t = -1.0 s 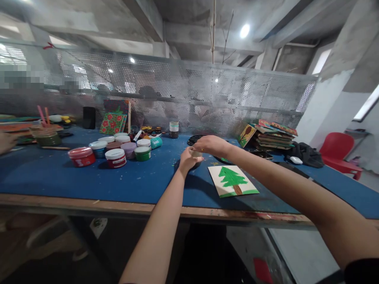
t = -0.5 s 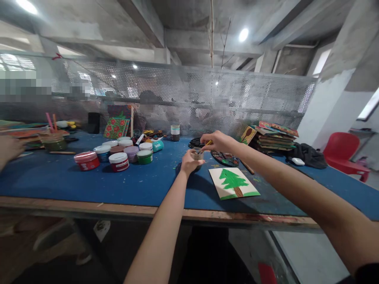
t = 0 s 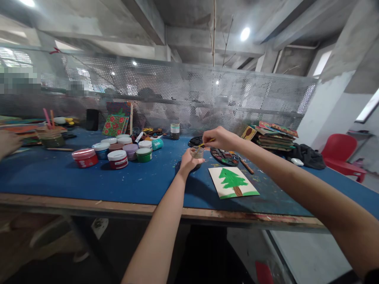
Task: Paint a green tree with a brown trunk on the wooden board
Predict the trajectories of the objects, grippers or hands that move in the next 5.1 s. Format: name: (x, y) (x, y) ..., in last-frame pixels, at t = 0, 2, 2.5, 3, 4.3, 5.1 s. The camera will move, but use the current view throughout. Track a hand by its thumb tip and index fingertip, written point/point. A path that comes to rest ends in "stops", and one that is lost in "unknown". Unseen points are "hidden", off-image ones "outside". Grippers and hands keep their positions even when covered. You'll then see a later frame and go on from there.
yellow paintbrush: (203, 145) (259, 150) (273, 155) (246, 151) (264, 171) (266, 171)
right hand: (207, 144)/(206, 146) (261, 145)/(260, 142) (274, 148)/(270, 146) (245, 147)/(243, 145) (256, 167)/(253, 169) (259, 166)/(258, 170)

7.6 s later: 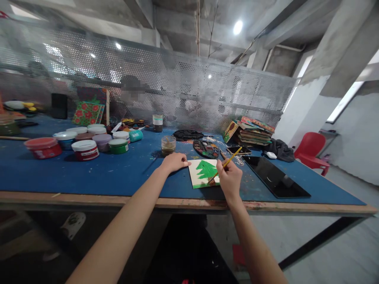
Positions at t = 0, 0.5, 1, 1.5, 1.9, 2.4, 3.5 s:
yellow paintbrush: (225, 165) (226, 170) (214, 167) (205, 165) (209, 163) (211, 164) (235, 151)
right hand: (220, 161)/(221, 171) (218, 165)/(222, 177) (207, 163)/(210, 174) (200, 163)/(203, 173) (204, 163)/(208, 173) (204, 164)/(209, 174) (227, 144)/(225, 146)

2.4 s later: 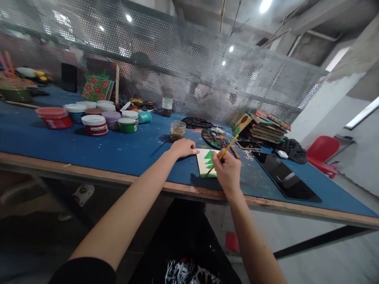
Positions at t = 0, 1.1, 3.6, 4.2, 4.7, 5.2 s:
wooden board with painted tree: (210, 163) (210, 163) hidden hidden (210, 171) (210, 171)
yellow paintbrush: (223, 154) (248, 143) (259, 149) (251, 142) (181, 105) (171, 115)
right hand: (216, 153)/(220, 164) (241, 135)/(238, 137) (255, 139)/(251, 138) (248, 133)/(246, 133) (177, 106)/(179, 104) (168, 120)/(170, 118)

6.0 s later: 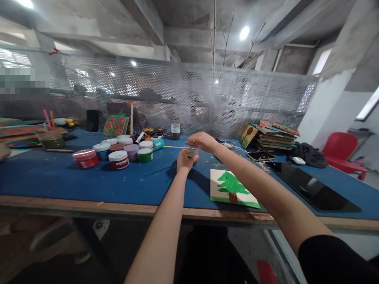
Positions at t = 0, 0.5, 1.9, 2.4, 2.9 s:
yellow paintbrush: (179, 148) (179, 148) (203, 140) stops
thin yellow paintbrush: hidden hidden (267, 148) (264, 141) (275, 150)
red paint jar: (119, 162) (119, 162) (121, 161) (193, 157) (253, 152)
white jar lid: (118, 155) (118, 155) (120, 155) (200, 151) (264, 149)
left hand: (194, 151)/(190, 149) (194, 149)/(191, 148) (130, 147)/(122, 142) (206, 159)/(197, 149) (265, 159)/(259, 143)
right hand: (186, 147)/(186, 144) (198, 135)/(201, 137) (265, 141)/(262, 142) (262, 131)/(253, 135) (271, 139)/(268, 144)

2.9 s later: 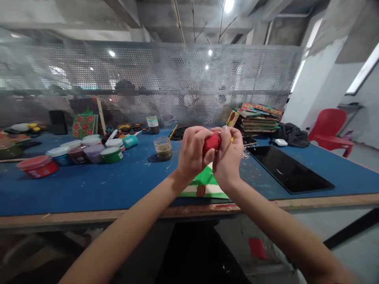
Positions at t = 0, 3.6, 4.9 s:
thin yellow paintbrush: (232, 140) hidden (222, 138)
red paint jar: (211, 144) (195, 150) (190, 144)
white jar lid: (223, 140) (222, 151) (222, 151)
left hand: (217, 152)/(212, 134) (191, 136)/(196, 144) (183, 133)/(190, 138)

